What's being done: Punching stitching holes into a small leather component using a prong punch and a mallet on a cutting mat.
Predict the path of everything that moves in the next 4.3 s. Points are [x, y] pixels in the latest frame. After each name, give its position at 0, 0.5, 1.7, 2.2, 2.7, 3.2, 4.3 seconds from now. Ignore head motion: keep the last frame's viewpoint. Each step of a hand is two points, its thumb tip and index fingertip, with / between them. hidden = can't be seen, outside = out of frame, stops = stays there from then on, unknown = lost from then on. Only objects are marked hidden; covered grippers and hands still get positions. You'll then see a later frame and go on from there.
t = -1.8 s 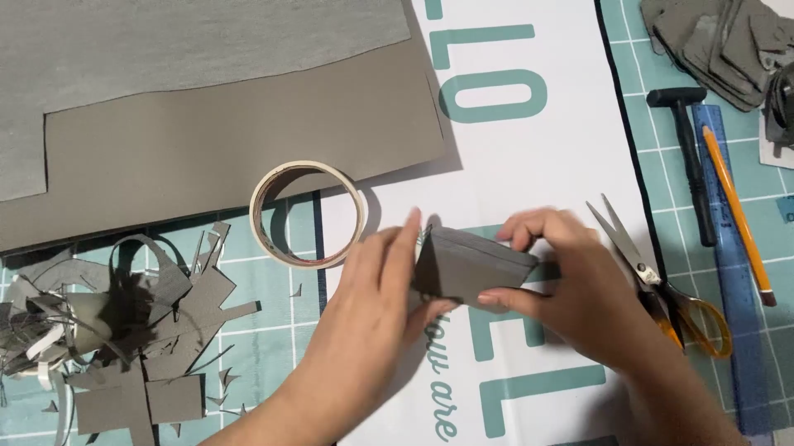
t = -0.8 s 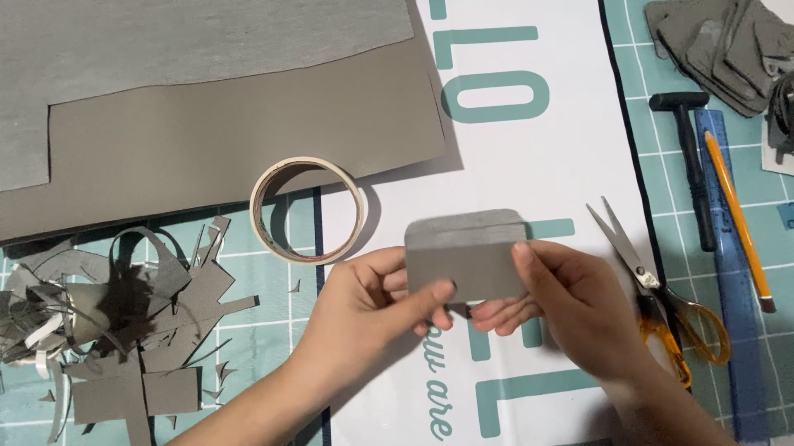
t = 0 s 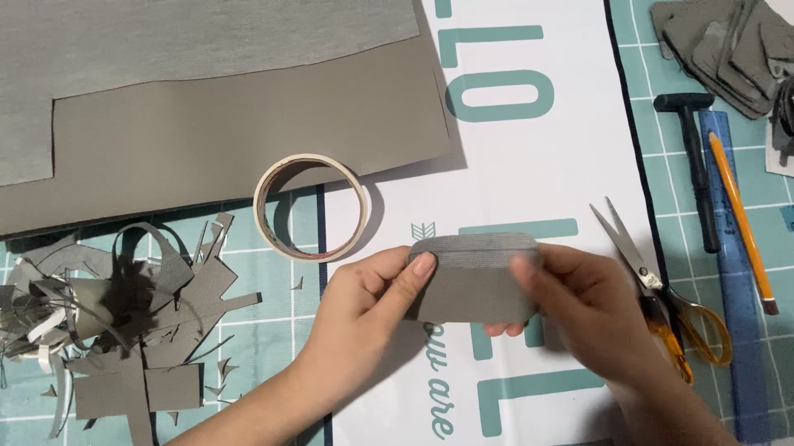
small grey leather card holder: [474, 278] [464, 279] [482, 317] [485, 243] [472, 273] [477, 294] [492, 345]
left hand: [426, 261]/[391, 306] [447, 283]/[457, 262] [403, 292]/[449, 326] [469, 304]/[461, 329] [439, 276]/[482, 334] [438, 271]/[452, 306] [473, 351]/[495, 271]
right hand: [519, 266]/[486, 278] [504, 295]/[477, 261] [534, 270]/[530, 257] [512, 321]/[505, 311] [505, 308]/[496, 353] [515, 299]/[515, 326] [490, 341]/[496, 288]

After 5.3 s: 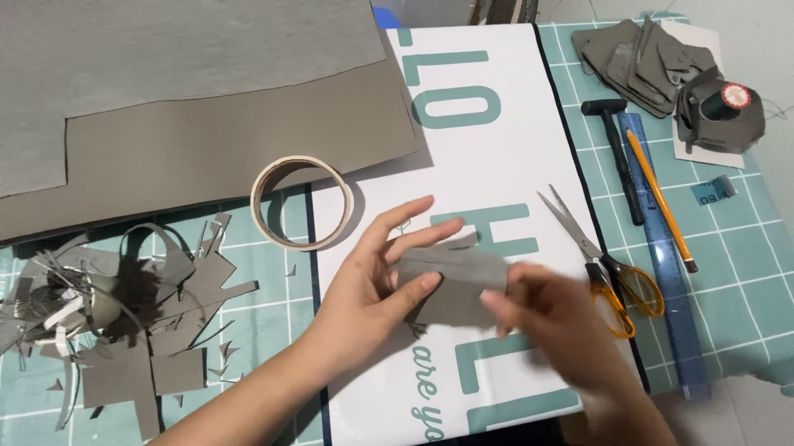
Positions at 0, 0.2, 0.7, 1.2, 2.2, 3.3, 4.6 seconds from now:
small grey leather card holder: [453, 286] [457, 281] [438, 260] [444, 262] [456, 261] stops
orange pencil: [660, 199] [660, 199] [660, 199] [660, 199] [657, 184] [699, 169] [665, 200]
black thread spool with red label: [727, 100] [727, 100] [727, 100] [727, 100] [727, 100] [727, 100] [756, 92]
left hand: [435, 276]/[432, 205] [444, 291]/[438, 231] [469, 335]/[477, 265] [485, 363]/[486, 269] [488, 338]/[502, 275] [471, 316]/[487, 298] [466, 304]/[476, 293]
right hand: [486, 298]/[503, 314] [501, 273]/[503, 262] [482, 265]/[495, 245] [485, 315]/[484, 264] [680, 199]/[687, 197] [670, 188]/[666, 194] [752, 95]/[770, 81]

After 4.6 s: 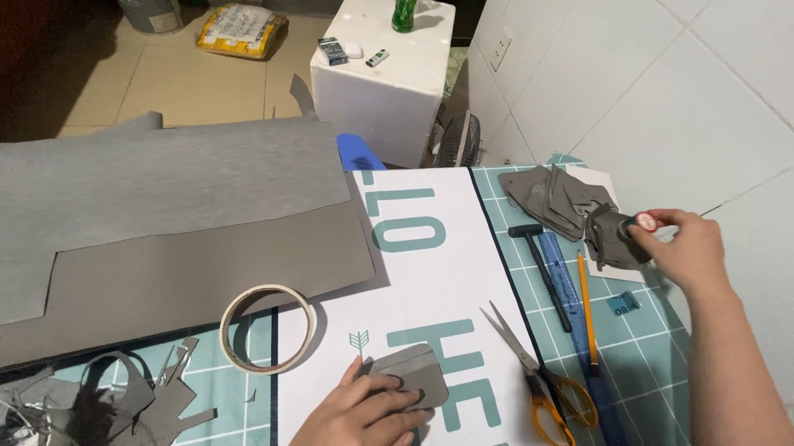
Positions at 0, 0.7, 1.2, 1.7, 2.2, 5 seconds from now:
small grey leather card holder: [408, 379] [408, 379] [408, 379] [410, 382] [406, 381] [530, 344]
black thread spool with red label: [638, 225] [626, 226] [625, 228] [620, 233] stops
left hand: [414, 427]/[423, 415] [409, 426]/[420, 410] [411, 428]/[422, 412] [390, 401]/[398, 381] [396, 420]/[394, 358] outside
right hand: [634, 229]/[645, 218] [616, 227]/[626, 219] [611, 230]/[625, 221] [606, 259]/[619, 273] [680, 239]/[687, 249] [555, 323]/[554, 331]

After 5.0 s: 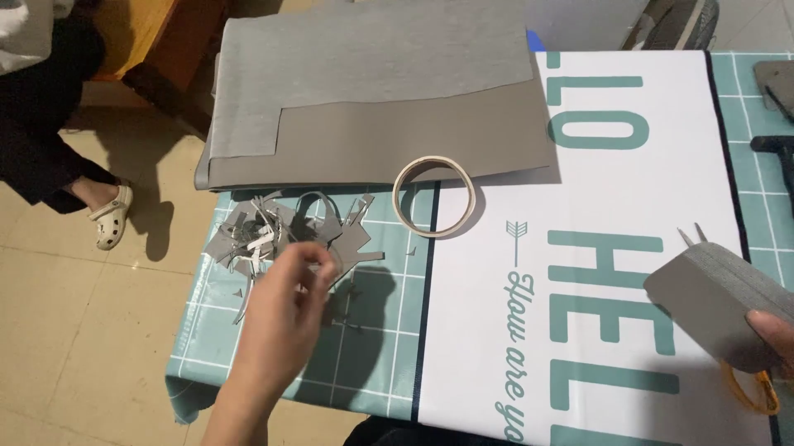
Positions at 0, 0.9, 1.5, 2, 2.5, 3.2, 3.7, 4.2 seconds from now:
small grey leather card holder: [720, 305] [643, 341] [608, 351] stops
roll of tape: [434, 196] [434, 196] [434, 196] [454, 211] [406, 170] hidden hidden [484, 232]
orange-handled scissors: [726, 310] [726, 310] [753, 311] [760, 314] [751, 316] outside outside hidden
large folded grey leather sheet: [378, 99] [378, 99] [378, 99] [356, 106] [360, 97] [383, 107] stops
left hand: [329, 268]/[327, 269] [154, 270]/[203, 298] [433, 167]/[436, 112] [448, 171]/[474, 136] [414, 110]/[414, 121] [499, 224]/[508, 191] [506, 246]/[505, 207] [525, 222]/[526, 199]
right hand: [774, 289]/[766, 299] [669, 338]/[679, 351] [724, 331]/[732, 310] [789, 351]/[784, 331] [745, 379]/[793, 355] outside outside outside

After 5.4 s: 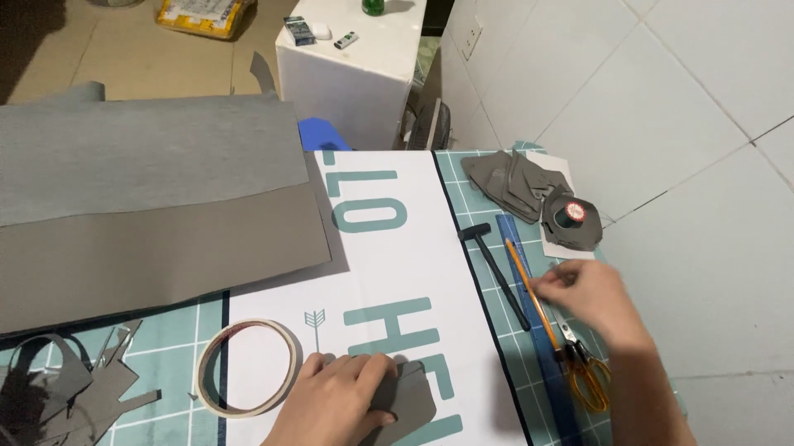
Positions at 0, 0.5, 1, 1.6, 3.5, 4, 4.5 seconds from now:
small grey leather card holder: [395, 401] [386, 399] [386, 398] [385, 399] [376, 406] stops
roll of tape: [247, 368] [247, 368] [247, 368] [247, 368] [548, 321] hidden hidden
black thread spool with red label: [571, 214] [574, 215] [583, 215] hidden [577, 229] hidden hidden
left hand: [386, 420]/[385, 372] [383, 412]/[379, 363] [382, 413]/[381, 362] [383, 412]/[381, 363] [354, 417]/[343, 386] outside outside
right hand: [544, 283]/[551, 287] [570, 207]/[582, 212] [583, 201]/[597, 208] [572, 210]/[602, 208] [573, 344]/[563, 336] unknown

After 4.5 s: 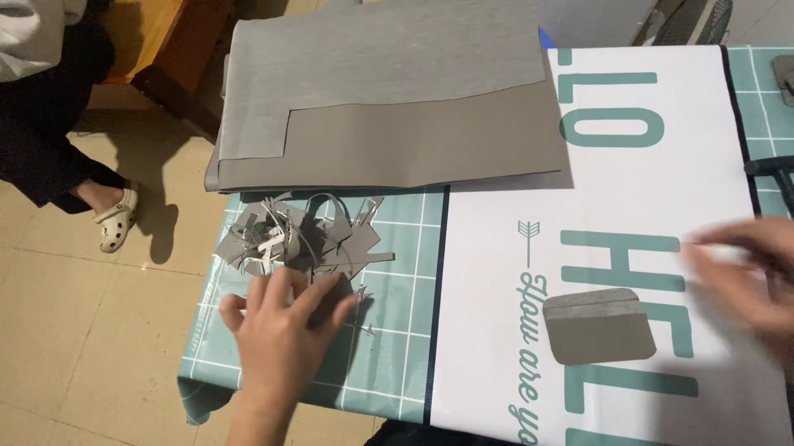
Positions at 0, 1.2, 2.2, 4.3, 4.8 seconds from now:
left hand: [352, 294]/[331, 279] [328, 272]/[333, 268] [336, 274]/[328, 260] [393, 299]/[394, 255] [346, 257]/[413, 232]
right hand: [646, 251]/[643, 253] [395, 269]/[380, 280] [424, 278]/[426, 279] outside outside

